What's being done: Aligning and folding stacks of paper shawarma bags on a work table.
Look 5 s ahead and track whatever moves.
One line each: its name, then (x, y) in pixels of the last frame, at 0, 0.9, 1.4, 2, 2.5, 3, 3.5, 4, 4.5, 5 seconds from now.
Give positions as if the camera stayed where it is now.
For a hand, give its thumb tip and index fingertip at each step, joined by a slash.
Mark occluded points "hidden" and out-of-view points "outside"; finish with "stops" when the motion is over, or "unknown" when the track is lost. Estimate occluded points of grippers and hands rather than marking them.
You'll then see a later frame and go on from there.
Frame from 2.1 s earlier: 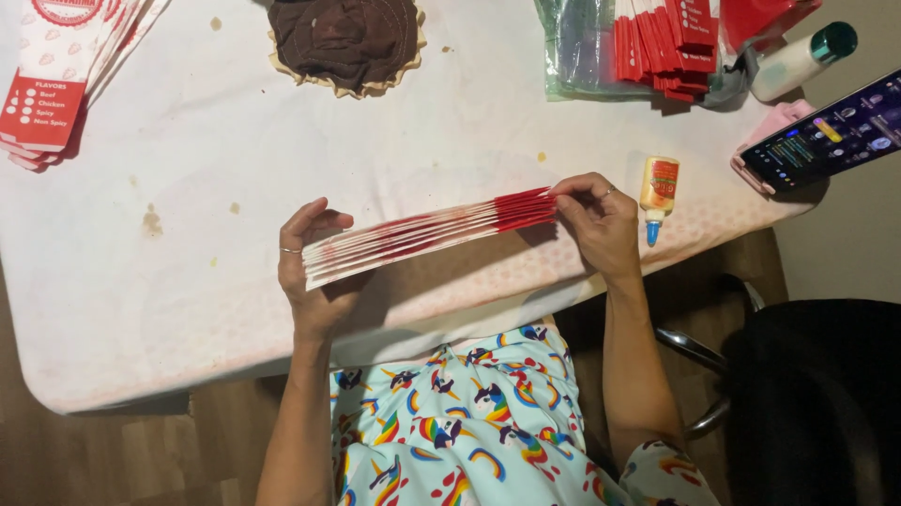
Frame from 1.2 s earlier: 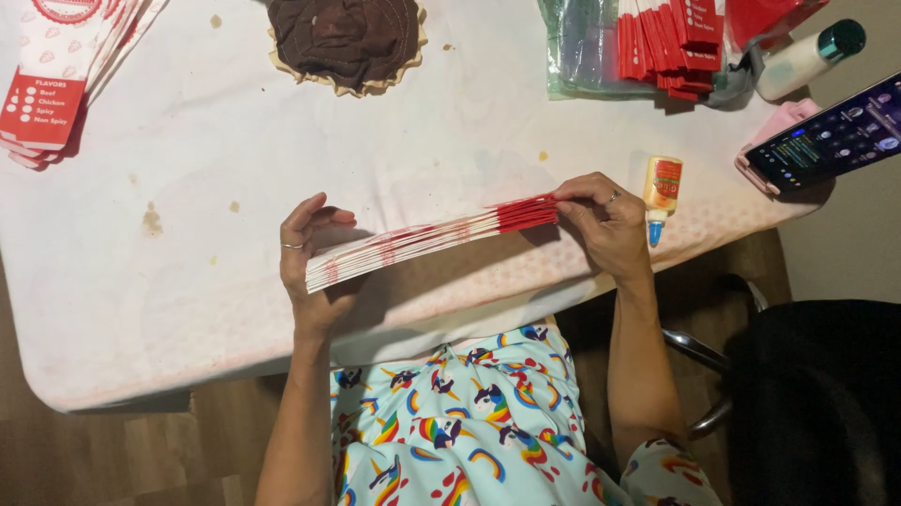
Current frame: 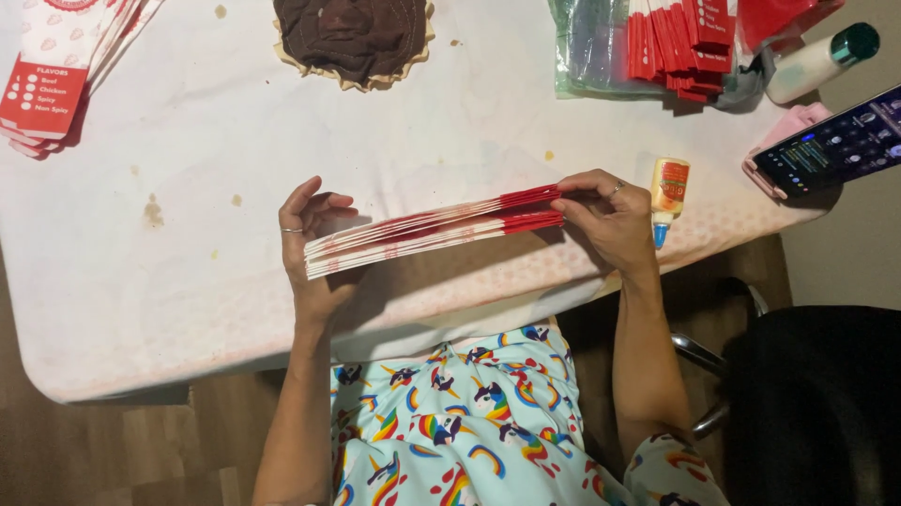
squared stack of red and white paper bags: (434, 231) (434, 225) (433, 223) (432, 224) (430, 220) (435, 217) (458, 285) (552, 473) (563, 472) outside
left hand: (394, 250)/(317, 183) (394, 244)/(318, 182) (391, 244)/(317, 182) (386, 240)/(320, 184) (383, 236)/(337, 191) (376, 236)/(344, 195) (363, 320)/(293, 234) (563, 468)/(545, 441) (531, 485)/(536, 460) outside
right hand: (553, 200)/(560, 187) (555, 198)/(559, 179) (555, 186)/(555, 183) (552, 192)/(555, 183) (531, 207)/(535, 191) (542, 224)/(556, 157) (589, 271)/(611, 245) (574, 466)/(588, 475) (559, 469)/(547, 445) outside

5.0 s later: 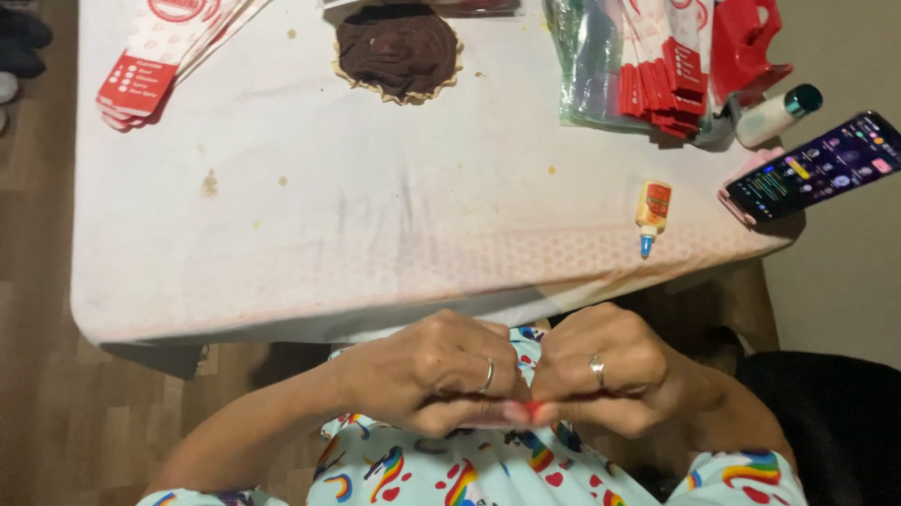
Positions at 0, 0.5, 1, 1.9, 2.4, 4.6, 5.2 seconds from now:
squared stack of red and white paper bags: (518, 412) (508, 343) (481, 349) (495, 321) (492, 318) outside (701, 15)
fanned stack of shawarma paper bags: (166, 39) (166, 39) (166, 39) (166, 39) (166, 39) (166, 39) (192, 75)
left hand: (526, 414)/(500, 413) (496, 349)/(480, 354) (523, 419)/(489, 339) (471, 314)/(482, 308) (482, 309)/(481, 307) (212, 102)/(118, 41) (216, 103)/(158, 95)
right hand: (537, 415)/(541, 407) (512, 351)/(503, 318) (504, 344)/(513, 333) (530, 320)/(517, 279) (509, 314)/(509, 300) outside (737, 78)/(729, 59)

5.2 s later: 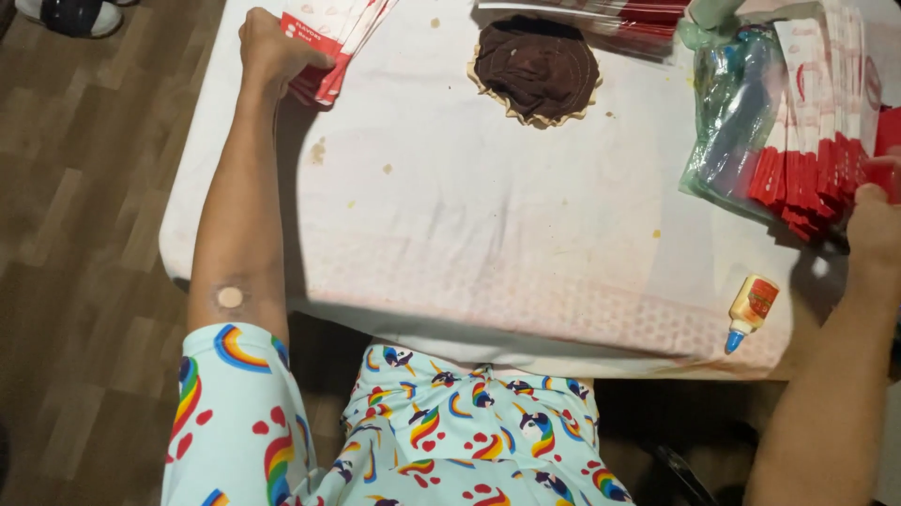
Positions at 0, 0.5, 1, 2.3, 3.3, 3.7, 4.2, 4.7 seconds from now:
fanned stack of shawarma paper bags: (332, 35) (432, 181) (512, 192) (488, 190) stops
single shawarma paper bag: hidden hidden (577, 214) (628, 230) (625, 230) stops
left hand: (338, 65)/(290, 44) (425, 244)/(410, 235) (502, 274)/(483, 267) (590, 332)/(592, 325) (582, 317)/(597, 304) (579, 322)/(608, 300) (576, 327)/(606, 300) (591, 331)/(617, 309)
right hand: (872, 188)/(870, 166) (557, 250)/(553, 230) (530, 264)/(558, 236) (610, 333)/(611, 328) (635, 319)/(640, 301) (612, 304)/(625, 303) (610, 305)/(627, 289) (625, 312)/(638, 294)

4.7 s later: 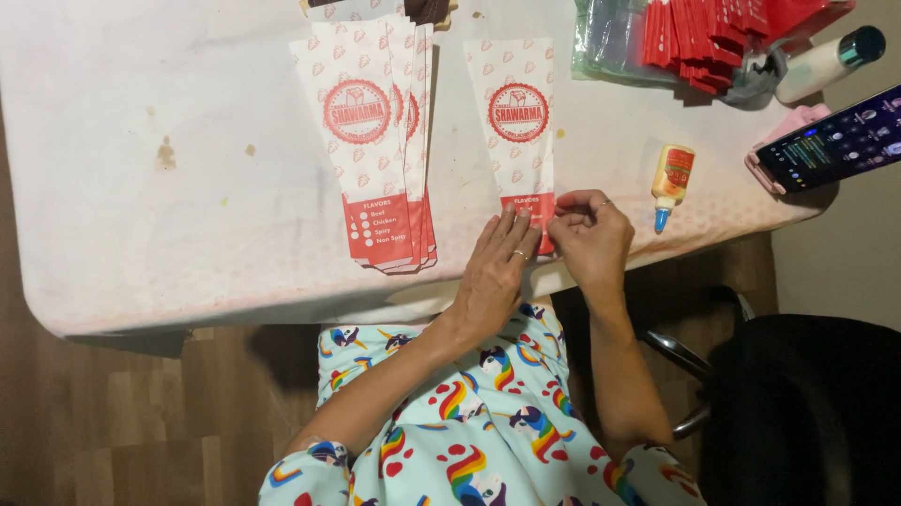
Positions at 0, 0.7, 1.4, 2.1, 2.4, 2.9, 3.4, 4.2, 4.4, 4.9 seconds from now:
fanned stack of shawarma paper bags: (373, 145) (373, 145) (372, 141) (356, 141) (355, 140) (268, 140) stops
single shawarma paper bag: (518, 146) (554, 140) stops
single shawarma paper bag: hidden hidden hidden hidden hidden (381, 120) (483, 142) (501, 149) stops
left hand: (522, 257)/(539, 227) (547, 250)/(564, 222) (423, 209)/(343, 151) (378, 212)/(295, 148) (385, 206)/(295, 145) (298, 201)/(194, 131) (470, 246)/(469, 233) (514, 257)/(517, 245) (515, 258)/(518, 246) (514, 263)/(515, 256)
right hand: (554, 227)/(561, 205) (592, 212)/(589, 200) (517, 211)/(513, 201) (418, 204)/(426, 173) (397, 205)/(423, 172) (404, 142)/(417, 124) (514, 173)/(519, 162) (524, 263)/(523, 251) (526, 260)/(524, 246) (532, 260)/(529, 255)

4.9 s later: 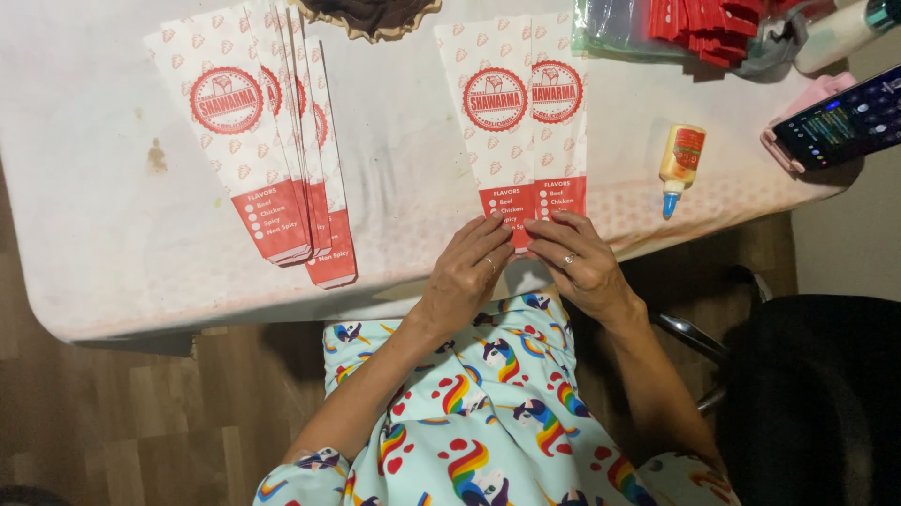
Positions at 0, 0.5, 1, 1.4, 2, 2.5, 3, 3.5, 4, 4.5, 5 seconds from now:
single shawarma paper bag: hidden hidden hidden hidden (326, 157) (325, 157) (321, 156) (409, 143) (435, 134) (442, 144) (444, 142)
left hand: (512, 253)/(512, 246) (514, 242)/(510, 236) (504, 243)/(509, 233) (413, 211)/(412, 196) (348, 209)/(324, 203) (337, 217)/(342, 223) (333, 212)/(334, 215) (451, 177)/(449, 161) (476, 173)/(476, 158) (476, 211)/(467, 204) (461, 261)/(461, 255)
right hand: (530, 250)/(526, 245) (527, 239)/(530, 235) (517, 243)/(524, 227) (527, 238)/(523, 226) (530, 239)/(520, 229) (528, 241)/(516, 231) (528, 240)/(515, 232) (529, 242)/(515, 231) (530, 241)/(516, 230) (531, 239)/(518, 225) (477, 259)/(474, 248)

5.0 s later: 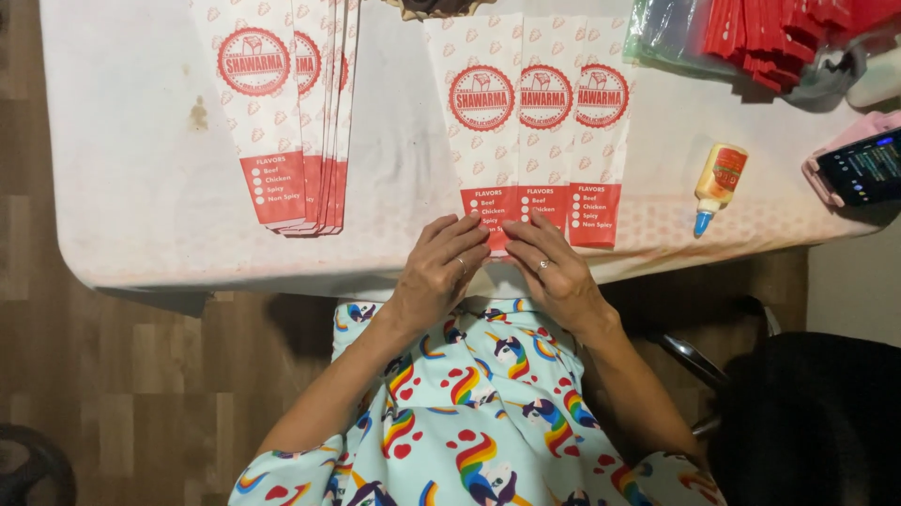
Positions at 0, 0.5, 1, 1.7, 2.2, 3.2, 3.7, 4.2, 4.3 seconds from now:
fanned stack of shawarma paper bags: (276, 110) (276, 110) (276, 110) (297, 95) (301, 99) (313, 117) (297, 142) (304, 148) (305, 148)
single shawarma paper bag: hidden hidden hidden hidden hidden (407, 129) (421, 136) (433, 141) (432, 141)
left hand: (487, 256)/(487, 249) (490, 247)/(484, 248) (472, 242)/(486, 237) (335, 161)/(226, 116) (316, 154)/(273, 143) (330, 182)/(316, 168) (315, 176)/(296, 158) (324, 182)/(303, 161) (325, 183)/(304, 161)
right hand: (504, 255)/(502, 244) (500, 247)/(507, 246) (507, 247)/(505, 237) (505, 246)/(502, 238) (505, 245)/(501, 237) (439, 168)/(445, 147) (456, 177)/(455, 155) (466, 181)/(465, 160) (466, 180)/(466, 158)

